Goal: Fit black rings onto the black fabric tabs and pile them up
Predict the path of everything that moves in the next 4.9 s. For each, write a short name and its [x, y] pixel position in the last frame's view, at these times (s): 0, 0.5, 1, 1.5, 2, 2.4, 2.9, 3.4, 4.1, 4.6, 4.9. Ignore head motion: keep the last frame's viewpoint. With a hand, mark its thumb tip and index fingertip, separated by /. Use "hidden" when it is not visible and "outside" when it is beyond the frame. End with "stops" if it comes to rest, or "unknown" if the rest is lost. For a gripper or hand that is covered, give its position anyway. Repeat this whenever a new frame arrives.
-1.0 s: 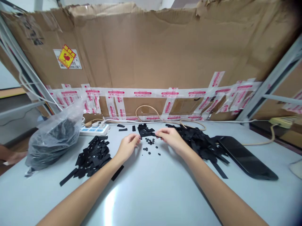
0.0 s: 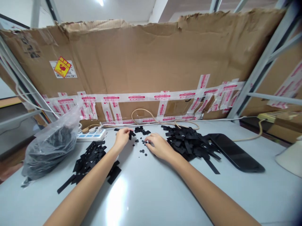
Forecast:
black fabric tab: [131, 134] [130, 139] [130, 140] [131, 140] [129, 140] [129, 143] [131, 140] stops
left hand: [131, 132]/[133, 132] [132, 135]/[132, 138] [132, 135]/[129, 140] [127, 139]/[129, 131] [129, 133]/[129, 136] [130, 137]/[129, 136] [129, 135]/[130, 136] [130, 138]/[130, 140] [130, 142]/[130, 140] stops

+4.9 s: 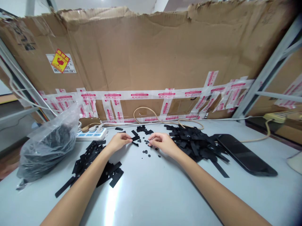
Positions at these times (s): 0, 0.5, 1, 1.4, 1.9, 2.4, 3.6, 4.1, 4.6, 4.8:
black fabric tab: [134, 139] [134, 144] [129, 142] [127, 141] [125, 134] [125, 136] [127, 133] [139, 142] [144, 144] [145, 144]
left hand: [133, 141]/[132, 140] [132, 142]/[133, 140] [132, 138]/[131, 140] [131, 136]/[127, 139] [126, 130]/[128, 132] [130, 134]/[129, 137] [129, 131]/[130, 126] [141, 148]/[148, 144] [146, 140]/[148, 142] [147, 139]/[148, 140]
right hand: [150, 143]/[149, 141] [150, 143]/[149, 142] [151, 144]/[149, 142] [151, 144]/[149, 142] [151, 145]/[149, 143] [151, 144]/[149, 143] [150, 144]/[148, 143] [143, 145]/[141, 144] [149, 135]/[148, 134] [150, 135]/[149, 133]

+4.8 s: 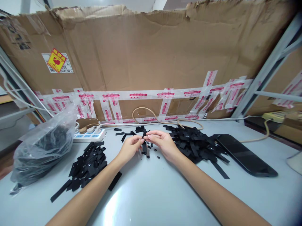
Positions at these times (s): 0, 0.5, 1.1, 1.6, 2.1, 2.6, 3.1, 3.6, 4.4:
right hand: [149, 137]/[148, 134] [147, 139]/[149, 137] [145, 142]/[146, 138] [146, 140]/[148, 140] [154, 147]/[150, 145] [151, 146]/[148, 149] [152, 147]/[147, 149] [152, 142]/[146, 142] [147, 141]/[145, 139]

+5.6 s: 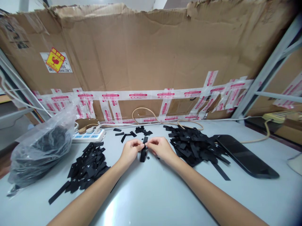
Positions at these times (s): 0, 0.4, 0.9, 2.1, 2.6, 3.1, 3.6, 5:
black fabric tab: [144, 149] [145, 148] [186, 131] hidden hidden hidden hidden hidden
black fabric tab: [123, 138] [123, 138] hidden [131, 139] [136, 142] [141, 147] [139, 145] [142, 145]
left hand: [145, 145]/[143, 148] [147, 143]/[145, 147] [124, 137]/[128, 132] [133, 135]/[132, 137] [139, 136]/[138, 138] [145, 139]/[145, 140] [144, 138]/[143, 140] [141, 139]/[141, 142]
right hand: [147, 144]/[148, 149] [147, 142]/[148, 146] [189, 132]/[189, 133] [141, 147]/[139, 150] [143, 142]/[141, 142] [144, 140]/[144, 138] [143, 141]/[143, 141] [150, 144]/[149, 146]

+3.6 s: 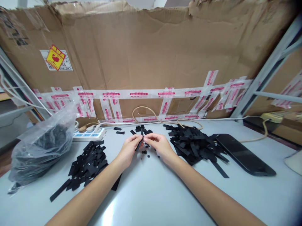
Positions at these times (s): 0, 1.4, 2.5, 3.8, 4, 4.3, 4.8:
black fabric tab: [140, 143] [143, 143] [146, 146] [148, 149] [149, 150] [150, 150] [148, 147]
small black ring: hidden hidden [145, 142] [148, 145] [149, 145] [150, 146] [148, 144]
left hand: [145, 137]/[144, 139] [141, 138]/[141, 141] [146, 140]/[146, 144] [148, 145]/[146, 149] [148, 145]/[147, 149] [150, 145]/[148, 150] [149, 142]/[146, 146]
right hand: [144, 140]/[144, 139] [151, 142]/[150, 145] [146, 141]/[147, 142] [150, 145]/[150, 145] [151, 146]/[150, 145] [152, 146]/[151, 145] [150, 143]/[150, 145]

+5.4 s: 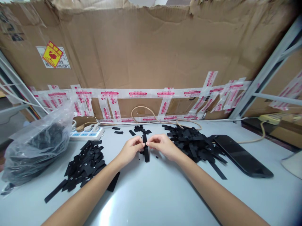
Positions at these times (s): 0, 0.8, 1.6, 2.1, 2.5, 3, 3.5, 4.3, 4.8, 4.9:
black fabric tab: [146, 148] [170, 124] hidden hidden hidden hidden hidden hidden hidden hidden
black fabric tab: hidden hidden [143, 131] [132, 131] [138, 143] [137, 144] [135, 145] [139, 146] stops
left hand: [146, 145]/[142, 147] [145, 140]/[147, 143] [142, 128]/[145, 129] [134, 130]/[131, 128] [142, 141]/[138, 140] [140, 139]/[138, 142] [137, 139]/[136, 141] [143, 140]/[140, 140] stops
right hand: [146, 144]/[147, 147] [171, 126]/[171, 129] [170, 131]/[168, 133] [146, 144]/[144, 146] [148, 145]/[145, 147] [149, 143]/[144, 145] [143, 151]/[142, 153] [142, 140]/[142, 141] [141, 140]/[140, 144] [140, 141]/[140, 143]

